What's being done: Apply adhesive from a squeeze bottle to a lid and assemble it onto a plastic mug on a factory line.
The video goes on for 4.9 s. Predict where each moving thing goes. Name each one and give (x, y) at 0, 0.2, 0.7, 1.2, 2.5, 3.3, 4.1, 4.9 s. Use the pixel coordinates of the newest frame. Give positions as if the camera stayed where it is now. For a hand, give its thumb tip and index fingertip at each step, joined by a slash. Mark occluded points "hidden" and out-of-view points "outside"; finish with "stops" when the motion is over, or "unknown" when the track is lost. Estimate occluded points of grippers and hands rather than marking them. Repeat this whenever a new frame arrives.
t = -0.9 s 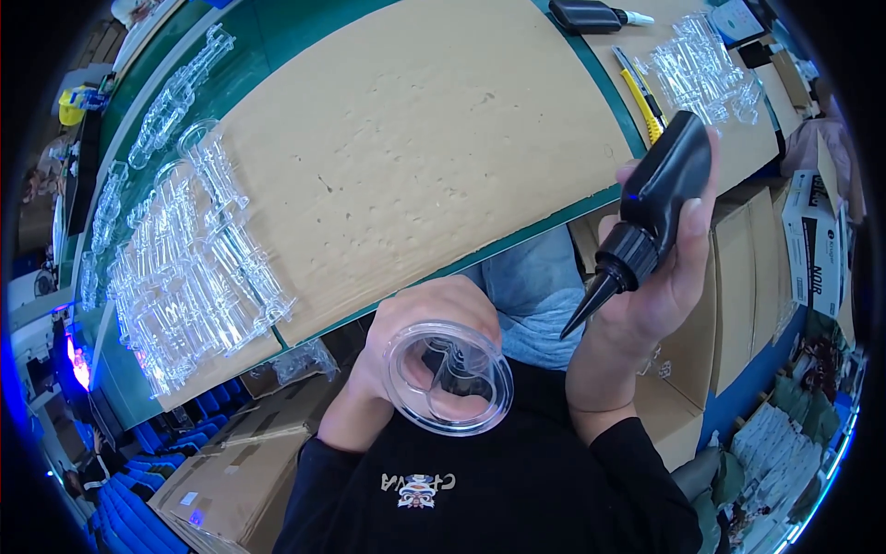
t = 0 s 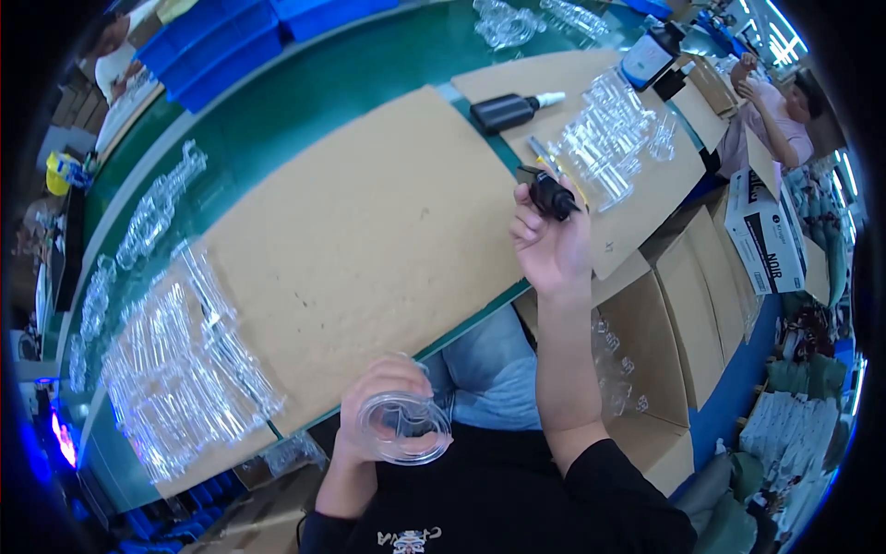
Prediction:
black squeeze bottle with black nozzle: (551, 195) (538, 129) (526, 126) (520, 131) stops
clear plastic lid with figurine legs: (403, 424) (386, 407) (350, 334) (343, 268) (372, 276) (361, 314) (428, 397) (440, 380)
clear plastic nutcracker mug body: (507, 24) (507, 24) (507, 24) (507, 24) (502, 25) (653, 124) (616, 330) (576, 336)
left hand: (452, 438)/(420, 402) (435, 421)/(400, 379) (407, 358)/(355, 298) (393, 280)/(344, 233) (422, 271)/(358, 243) (408, 360)/(350, 272) (451, 406)/(400, 350) (446, 380)/(420, 341)
right hand: (576, 182)/(540, 166) (554, 133)/(520, 127) (548, 132)/(514, 130) (745, 487)/(759, 465) (479, 14)/outside (785, 140)/(724, 79) (769, 406)/(769, 239) (744, 373)/(710, 227)

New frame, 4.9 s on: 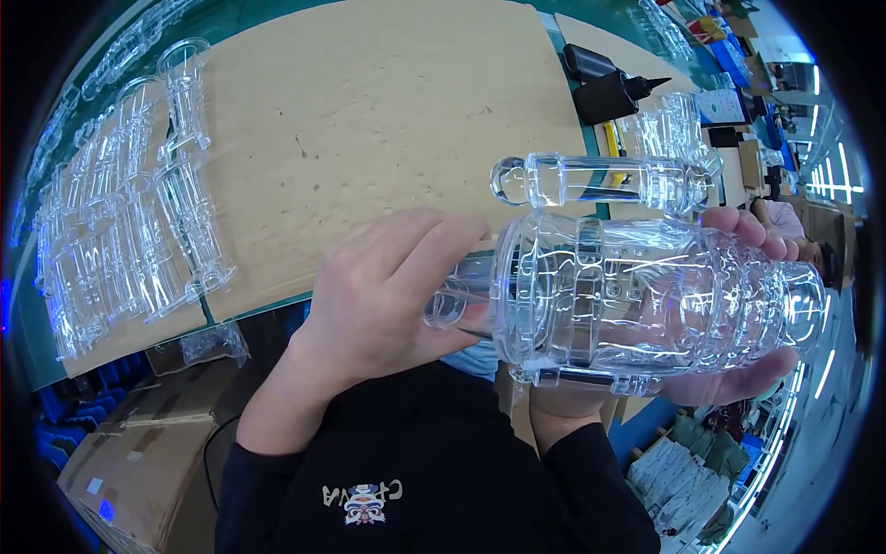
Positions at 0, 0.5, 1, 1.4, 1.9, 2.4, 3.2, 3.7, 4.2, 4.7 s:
clear plastic lid with figurine legs: (471, 294) (474, 299) (490, 311) (446, 291) (392, 333) (388, 349) (449, 291) (449, 171) outside outside
clear plastic nutcracker mug body: (651, 294) (653, 298) (659, 316) (625, 240) (582, 159) (504, 85) (627, 151) outside outside outside
left hand: (471, 297)/(471, 237) (466, 298)/(475, 239) (485, 308)/(490, 249) (469, 321)/(471, 247) (412, 352)/(421, 259) (335, 347)/(451, 303) (465, 316)/(453, 233) (479, 201)/(438, 108) (388, 172)/(383, 143) (390, 172)/(391, 149)
right hand: (777, 378)/(790, 255) (780, 379)/(790, 257) (781, 418)/(810, 274) (715, 277)/(755, 141) (622, 136)/(685, 75) (682, 139)/(664, 56) (686, 107)/(607, 43) outside outside outside

